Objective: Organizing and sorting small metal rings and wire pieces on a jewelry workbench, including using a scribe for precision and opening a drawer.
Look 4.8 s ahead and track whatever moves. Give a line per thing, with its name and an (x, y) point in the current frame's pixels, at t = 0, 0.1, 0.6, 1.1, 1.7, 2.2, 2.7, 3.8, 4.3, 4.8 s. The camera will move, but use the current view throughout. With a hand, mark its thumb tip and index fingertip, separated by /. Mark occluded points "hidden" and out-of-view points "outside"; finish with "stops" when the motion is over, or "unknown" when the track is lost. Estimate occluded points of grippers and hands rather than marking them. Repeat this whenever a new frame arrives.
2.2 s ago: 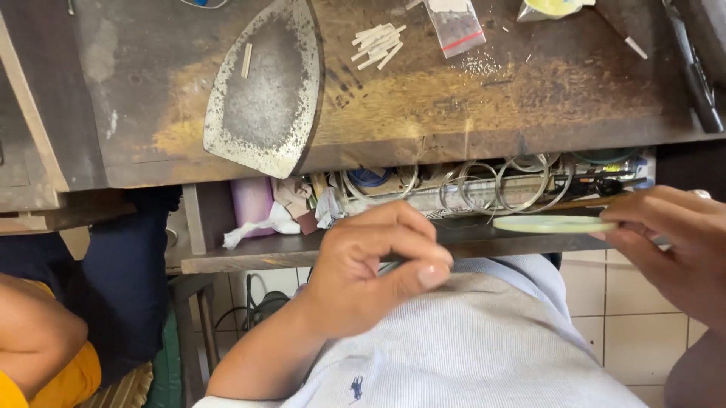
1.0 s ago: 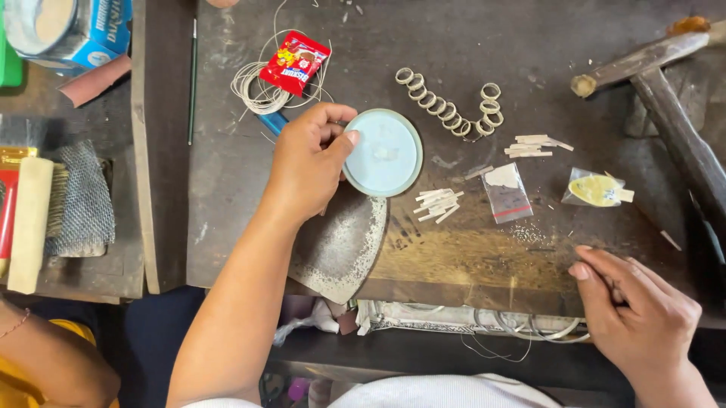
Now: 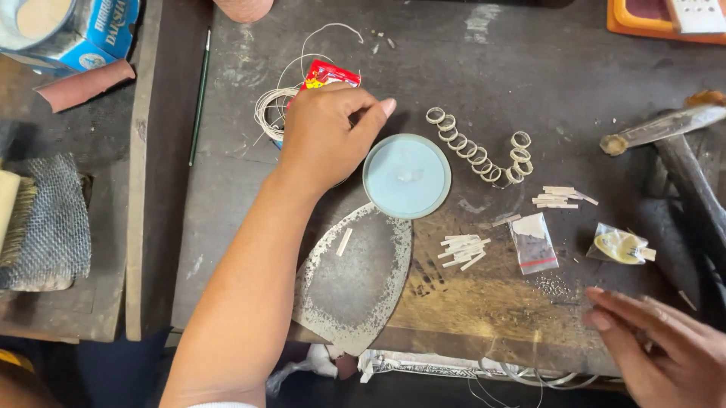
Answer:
round light-blue plastic lid: (406, 176) (406, 176) (406, 176) (400, 161) (381, 152) stops
silver ring: (434, 114) (434, 114) (434, 114) (434, 110) (418, 171) (407, 179) (398, 179) stops
silver ring: (446, 121) (446, 121) (446, 121) (446, 121) (446, 121) (446, 121) (446, 121) (448, 111) (404, 168) (398, 166)
left hand: (388, 98)/(371, 124) (386, 104)/(369, 126) (391, 127)/(376, 130) (378, 126)/(374, 132) (378, 111)/(369, 120) (387, 94)/(365, 110) (385, 90)/(365, 104) (382, 87)/(365, 105) (396, 100)/(379, 105) (386, 92)/(373, 115)
right hand: (599, 303)/(594, 281) (570, 265)/(561, 243) (435, 95)/(435, 101) (449, 93)/(448, 108) (432, 155)/(434, 160) (420, 169)/(428, 165) (446, 110)/(440, 109) (467, 96)/(451, 99) (425, 146)/(450, 152) (425, 144)/(437, 152)

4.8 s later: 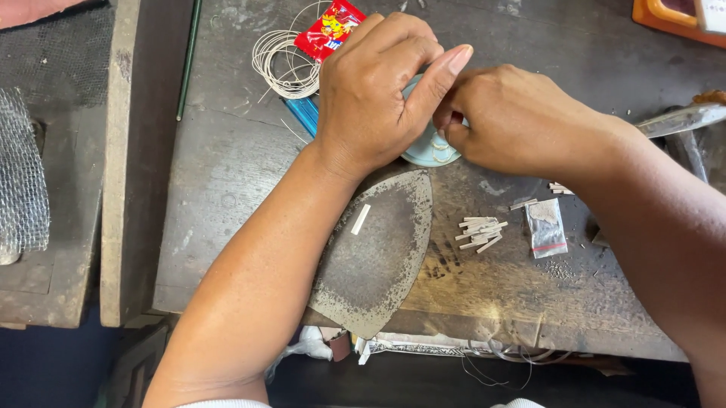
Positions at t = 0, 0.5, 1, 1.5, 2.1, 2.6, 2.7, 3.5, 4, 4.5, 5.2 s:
silver ring: (481, 102) (481, 102) (486, 92) (461, 136) stops
silver ring: (485, 116) (485, 116) (485, 116) (485, 116) (485, 116) (489, 113) (491, 106) (465, 127) stops
silver ring: (493, 127) (493, 127) (493, 127) (493, 127) (493, 127) (493, 127) (493, 127) (493, 127) (495, 125) (494, 125) (446, 127)
left hand: (461, 50)/(429, 78) (459, 45)/(422, 79) (456, 43)/(418, 78) (458, 43)/(420, 78) (457, 42)/(420, 78) (456, 45)/(420, 77) (455, 44)/(419, 79) (452, 42)/(419, 74) stops
right hand: (457, 120)/(465, 131) (503, 84)/(484, 89) (505, 78)/(497, 88) (465, 122)/(468, 127) (508, 92)/(495, 97) (507, 99)/(500, 111) (500, 94)/(493, 100) (494, 101)/(487, 106) (506, 108)/(500, 120) (508, 108)/(503, 118) (457, 106)/(466, 119)

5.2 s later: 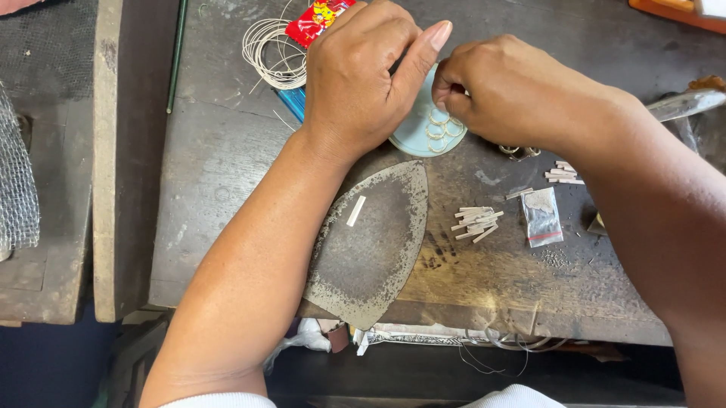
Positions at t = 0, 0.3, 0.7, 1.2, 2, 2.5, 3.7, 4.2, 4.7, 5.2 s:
silver ring: (498, 124) (498, 124) (497, 126) (479, 100) (458, 102) stops
silver ring: (502, 135) (502, 135) (502, 135) (502, 135) (502, 135) (503, 134) (437, 103) stops
silver ring: (540, 126) (540, 126) (540, 126) (540, 126) (540, 126) (540, 126) (540, 126) (545, 112) hidden hidden
right hand: (451, 95)/(460, 108) (498, 85)/(486, 93) (517, 110)/(503, 123) (502, 87)/(485, 100) (501, 77)/(487, 86) (523, 122)/(515, 140) (488, 73)/(475, 77) (561, 98)/(544, 105) (530, 127)/(517, 138) (516, 126)/(520, 142)

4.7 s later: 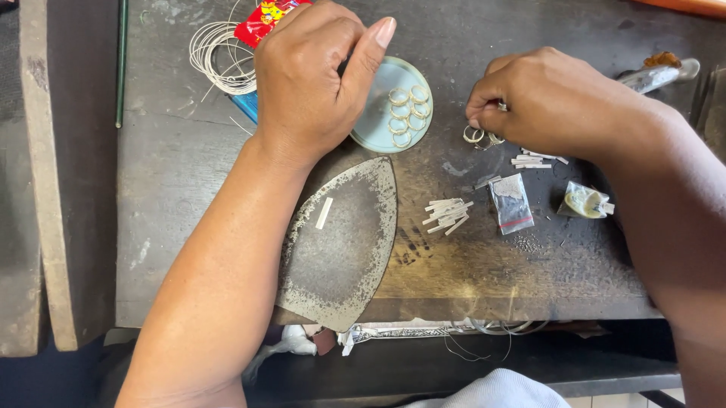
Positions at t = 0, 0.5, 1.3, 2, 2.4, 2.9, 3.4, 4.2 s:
silver ring: (473, 134) (472, 132) (437, 85) (410, 81) stops
silver ring: hidden hidden (499, 109) (499, 109) (499, 109) (507, 97) (509, 99) (574, 212)
right hand: (491, 115)/(480, 127) (476, 115)/(482, 130) (449, 68)/(444, 78) (442, 64)/(439, 72) (532, 90)/(525, 96) (516, 84)/(501, 89) (521, 86)/(505, 97) (593, 213)/(578, 211)

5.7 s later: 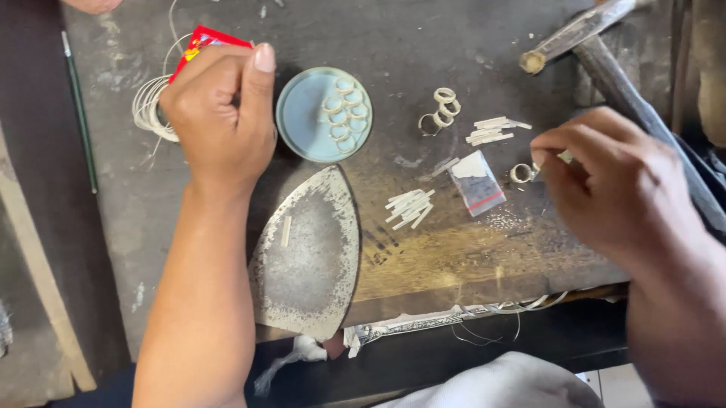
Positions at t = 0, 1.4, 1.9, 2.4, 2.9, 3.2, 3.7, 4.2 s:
silver ring: (444, 95) (351, 133) (327, 151) stops
silver ring: (449, 107) (449, 107) (449, 107) (449, 107) (449, 103) (433, 99) (321, 137) (323, 138)
left hand: (260, 47)/(257, 98) (239, 55)/(227, 107) (223, 50)/(210, 107) (214, 40)/(206, 104) (222, 41)/(209, 105) (225, 50)/(214, 107) (221, 49)/(219, 96) (228, 51)/(223, 100)
right hand: (548, 147)/(539, 149) (353, 119)/(341, 123) (337, 131)/(334, 135) (404, 68)/(398, 69) (453, 89)/(448, 97) (423, 89)/(428, 96) (306, 124)/(316, 131) (310, 122)/(325, 132)

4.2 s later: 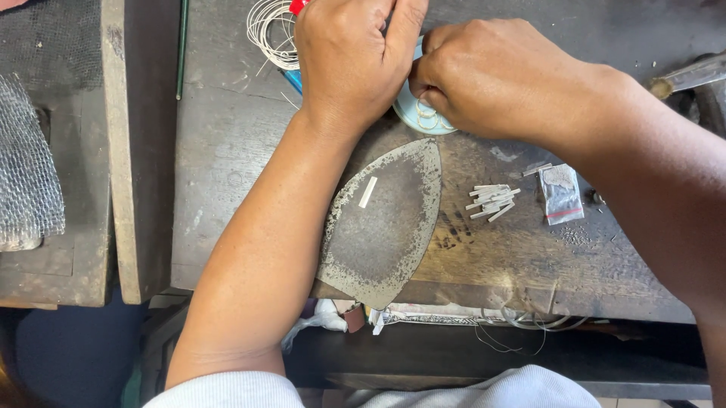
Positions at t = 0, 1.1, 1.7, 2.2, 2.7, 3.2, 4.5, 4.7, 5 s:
silver ring: hidden (549, 121) (447, 95) (427, 95) stops
left hand: outside/(375, 36) outside/(366, 44) outside/(379, 40) outside/(382, 37) outside/(369, 41) outside/(381, 31) (605, 271)/(628, 254) (615, 274)/(630, 265) (609, 272)/(617, 263)
right hand: (432, 87)/(437, 102) (576, 108)/(558, 119) (462, 78)/(450, 87) (433, 75)/(444, 93) (550, 121)/(541, 118) (669, 235)/(670, 251) (647, 224)/(657, 201) (658, 223)/(668, 202) (709, 220)/(709, 206)

